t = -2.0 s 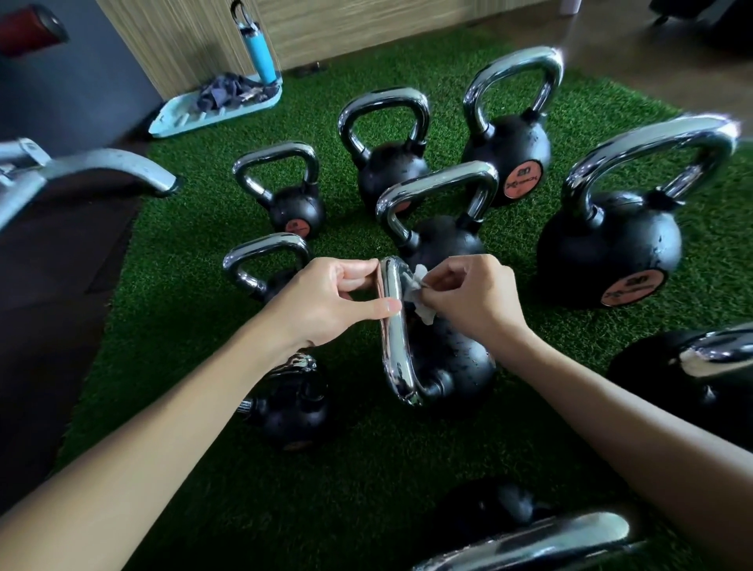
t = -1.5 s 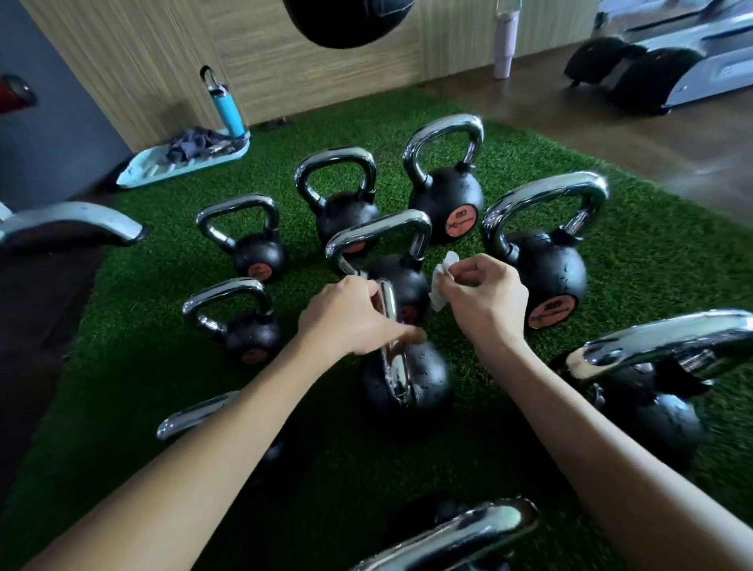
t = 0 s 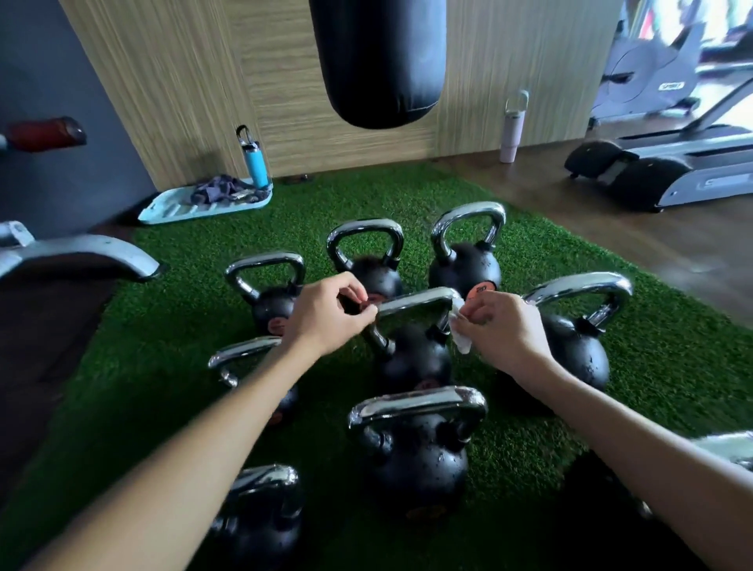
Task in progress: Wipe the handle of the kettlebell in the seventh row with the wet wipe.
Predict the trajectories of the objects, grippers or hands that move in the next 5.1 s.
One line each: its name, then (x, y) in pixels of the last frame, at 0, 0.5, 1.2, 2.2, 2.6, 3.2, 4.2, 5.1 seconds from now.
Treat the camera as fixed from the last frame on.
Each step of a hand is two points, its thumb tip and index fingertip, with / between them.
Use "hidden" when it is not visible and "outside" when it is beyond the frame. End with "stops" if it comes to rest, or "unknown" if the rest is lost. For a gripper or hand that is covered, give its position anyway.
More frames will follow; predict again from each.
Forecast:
white wet wipe: (459, 324) (395, 289) (409, 291) (420, 295) (426, 308) (447, 262) (392, 308) (386, 329)
black kettlebell with chrome handle: (411, 344) (390, 344) (405, 334) (399, 345) (398, 345) (422, 340) (419, 344) (424, 339)
left hand: (374, 308)/(364, 300) (385, 312)/(380, 296) (391, 305)/(383, 283) (356, 332)/(347, 308) (356, 333)/(351, 308) (405, 301)/(401, 278) (398, 301)/(388, 289) (384, 335)/(379, 321)
right hand: (451, 318)/(463, 322) (392, 291)/(387, 283) (409, 299)/(409, 289) (416, 299)/(417, 286) (419, 312)/(422, 306) (445, 266)/(448, 260) (403, 309)/(400, 295) (419, 301)/(428, 298)

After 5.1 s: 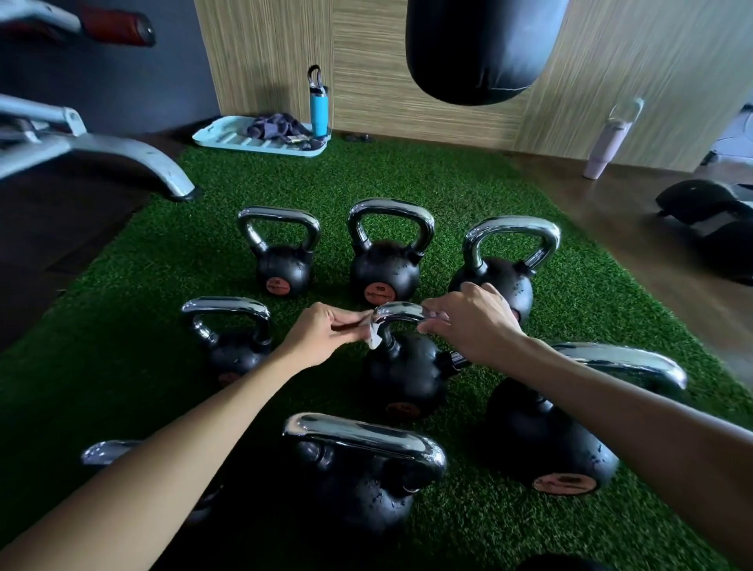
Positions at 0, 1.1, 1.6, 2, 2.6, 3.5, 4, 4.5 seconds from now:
white wet wipe: (373, 331) (391, 314) (390, 296) (392, 284) (404, 302) (402, 375) (416, 287) (443, 325)
black kettlebell with chrome handle: (407, 359) (398, 352) (397, 346) (399, 345) (403, 351) (413, 353) (412, 362) (415, 353)
left hand: (368, 338)/(370, 319) (385, 322)/(378, 318) (392, 309)/(393, 301) (399, 283)/(387, 280) (409, 307)/(399, 297) (401, 380)/(402, 362) (403, 304)/(406, 290) (425, 303)/(405, 284)
right hand: (415, 315)/(428, 314) (411, 325)/(432, 340) (412, 323)/(420, 336) (415, 321)/(420, 334) (416, 323)/(424, 338) (422, 327)/(430, 331) (413, 308)/(417, 281) (432, 340)/(435, 328)

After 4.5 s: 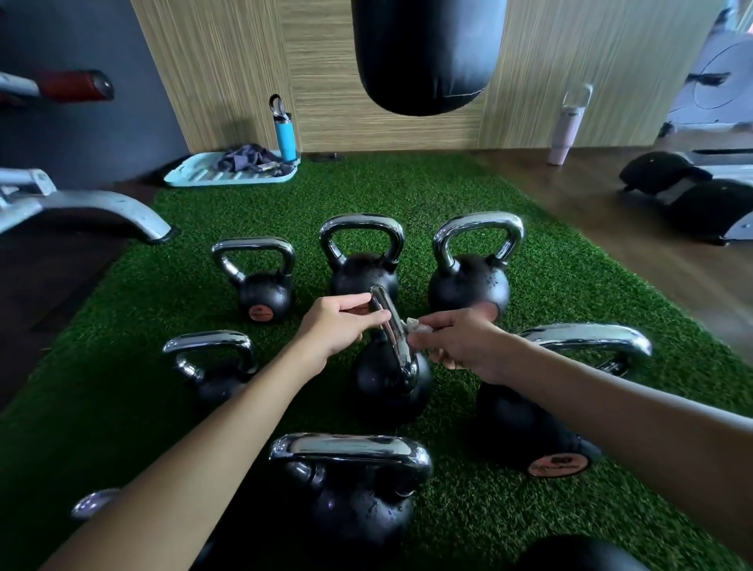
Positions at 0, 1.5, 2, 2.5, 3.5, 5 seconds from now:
white wet wipe: (416, 328) (329, 307) (323, 311) (316, 372) (338, 387) (316, 355)
black kettlebell with chrome handle: (393, 359) (354, 366) (355, 369) (347, 371) stops
left hand: (394, 309)/(376, 294) (308, 342)/(302, 318) (310, 342)/(306, 320) (307, 343)/(301, 323) (305, 344)/(300, 323) (299, 344)/(295, 325)
right hand: (407, 344)/(410, 332) (325, 317)/(327, 305) (312, 319)/(317, 306) (314, 384)/(314, 367) (349, 389)/(327, 386) (312, 367)/(318, 354)

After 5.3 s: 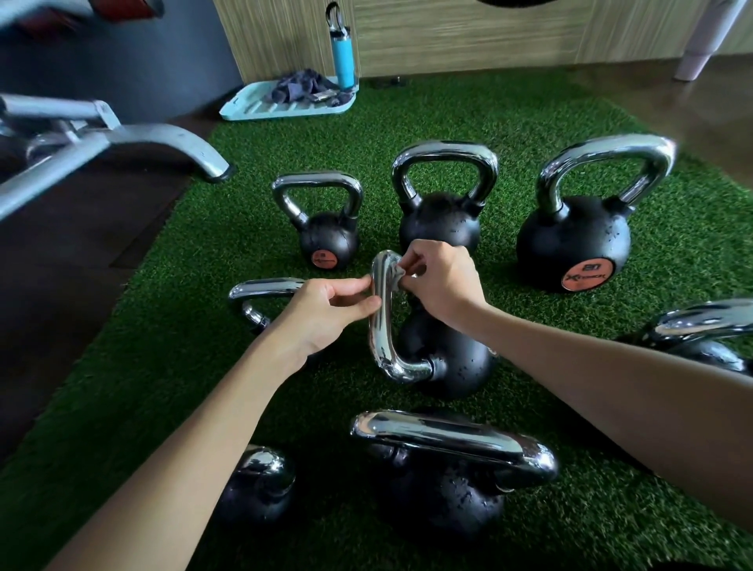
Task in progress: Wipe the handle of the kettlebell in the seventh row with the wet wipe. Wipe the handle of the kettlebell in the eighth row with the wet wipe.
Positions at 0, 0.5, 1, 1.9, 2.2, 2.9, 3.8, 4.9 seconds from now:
white wet wipe: (399, 274) (401, 271) (488, 265) (539, 259) (518, 242) (474, 138) (485, 150) (480, 177)
black kettlebell with chrome handle: (433, 336) (433, 335) (460, 324) (450, 328) stops
black kettlebell with chrome handle: (442, 204) (442, 204) (442, 204) (442, 204) (442, 204) (438, 209) (444, 217) (446, 221)
left hand: (380, 300)/(373, 275) (382, 298)/(374, 274) (472, 287)/(442, 262) (437, 289)/(495, 254) (442, 253)/(424, 225) (396, 164)/(412, 149) (446, 161)/(437, 142) (434, 184)/(426, 162)
right hand: (398, 283)/(402, 272) (406, 280)/(414, 275) (484, 275)/(497, 267) (538, 265)/(550, 258) (514, 248)/(528, 241) (478, 144)/(478, 134) (481, 145)/(481, 145) (487, 176)/(483, 165)

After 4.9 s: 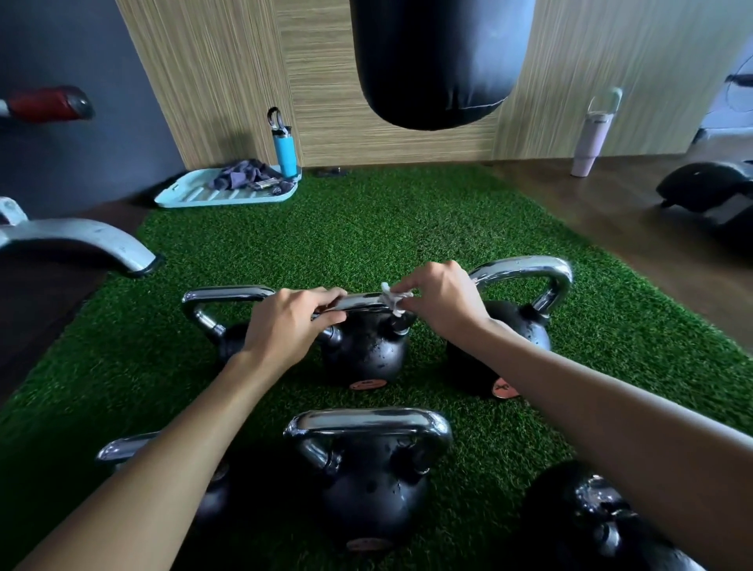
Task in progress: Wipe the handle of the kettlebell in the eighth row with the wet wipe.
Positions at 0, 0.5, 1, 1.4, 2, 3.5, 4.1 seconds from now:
white wet wipe: (394, 299) (400, 303) (406, 321) (403, 274) (369, 259) (338, 292) (317, 302)
black kettlebell with chrome handle: (365, 341) (365, 342) (363, 344) (366, 327) (360, 323) (360, 341) (361, 342)
left hand: (345, 311)/(339, 285) (334, 320)/(327, 294) (329, 324)/(325, 302) (347, 283)/(341, 261) (370, 254)/(364, 242) (342, 289)/(333, 274) (316, 307)/(312, 295)
right hand: (400, 299)/(396, 287) (402, 309)/(404, 296) (410, 324)/(408, 320) (408, 285)/(410, 269) (371, 270)/(386, 255) (383, 306)/(385, 292) (387, 311)/(391, 298)

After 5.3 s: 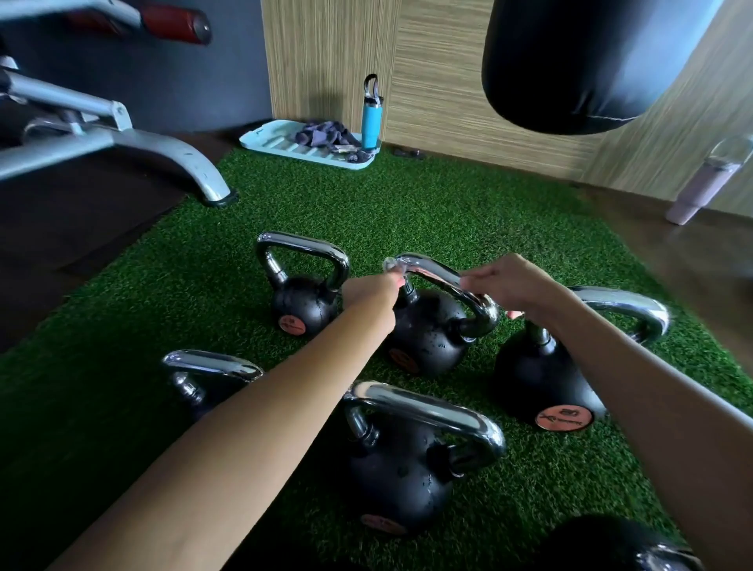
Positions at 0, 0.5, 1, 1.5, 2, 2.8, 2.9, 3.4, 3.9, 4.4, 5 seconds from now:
white wet wipe: (394, 267) (462, 286) (475, 303) (473, 328) (448, 278) (487, 272) (487, 274) (445, 302) (473, 297) (434, 280) (407, 262)
black kettlebell with chrome handle: (431, 316) (441, 312) (444, 313) (448, 314) (442, 308) (448, 309) (447, 310) (440, 321) (440, 320) (426, 327) (418, 332)
left hand: (405, 267)/(396, 275) (467, 291)/(457, 303) (480, 306)/(461, 300) (486, 327)/(442, 310) (452, 284)/(445, 278) (452, 236)/(438, 258) (458, 237)/(441, 257) (454, 257)/(438, 258) (442, 263)/(427, 243) (420, 269)/(404, 246) (397, 275)/(382, 258)
right hand: (459, 283)/(458, 279) (475, 277)/(471, 281) (471, 278)/(468, 280) (477, 273)/(480, 281) (477, 257)/(474, 263) (489, 270)/(493, 261) (490, 273)/(493, 264) (451, 300)/(457, 298) (469, 301)/(465, 306) (436, 278)/(433, 282) (405, 258)/(402, 280)

